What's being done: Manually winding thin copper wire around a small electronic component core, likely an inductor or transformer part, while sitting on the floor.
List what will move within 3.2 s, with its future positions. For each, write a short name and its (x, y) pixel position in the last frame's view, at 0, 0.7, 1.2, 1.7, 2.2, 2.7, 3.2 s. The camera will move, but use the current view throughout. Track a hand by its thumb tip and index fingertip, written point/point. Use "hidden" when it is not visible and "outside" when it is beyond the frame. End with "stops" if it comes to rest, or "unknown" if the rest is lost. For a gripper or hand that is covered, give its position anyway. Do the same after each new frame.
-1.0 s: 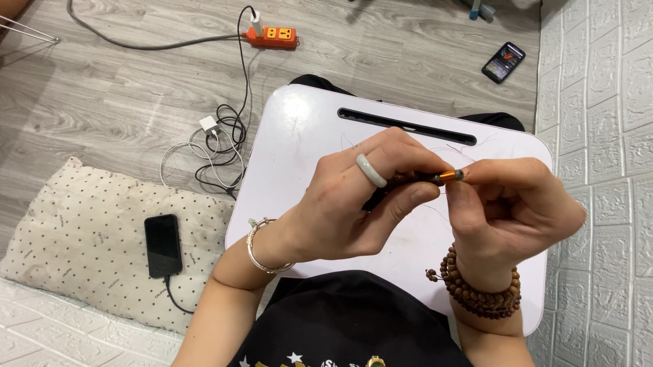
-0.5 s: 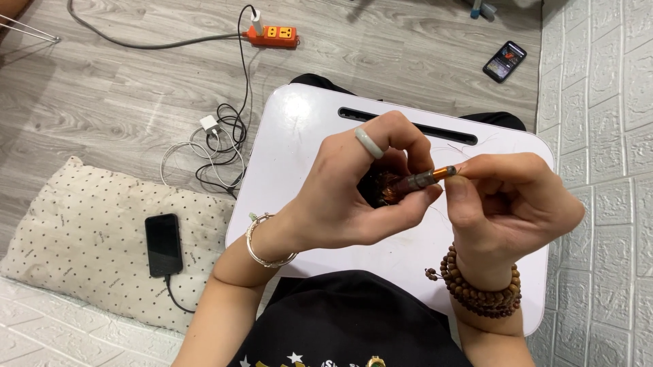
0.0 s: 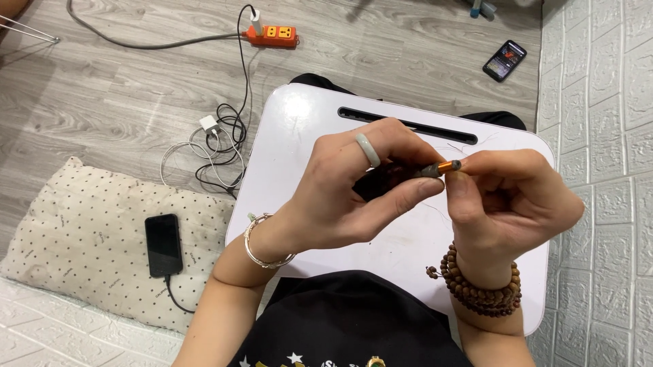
dark motor rotor with copper-wound shaft: (408, 175) (399, 181) (399, 177) (401, 180) (387, 196) (384, 204) (387, 201)
thin copper wire: (454, 171) (440, 180) (439, 179) (440, 180) (432, 196) (427, 202) (426, 197)
left hand: (437, 190)/(434, 168) (408, 193)/(421, 177) (416, 187)/(424, 171) (420, 188)/(428, 170) (400, 215)/(404, 200) (396, 225)/(389, 213) (401, 218)/(405, 207)
right hand: (455, 169)/(473, 169) (444, 177)/(462, 175) (451, 183)/(466, 179) (454, 185)/(468, 179) (438, 195)/(456, 193) (432, 202)/(447, 194) (423, 213)/(442, 201)

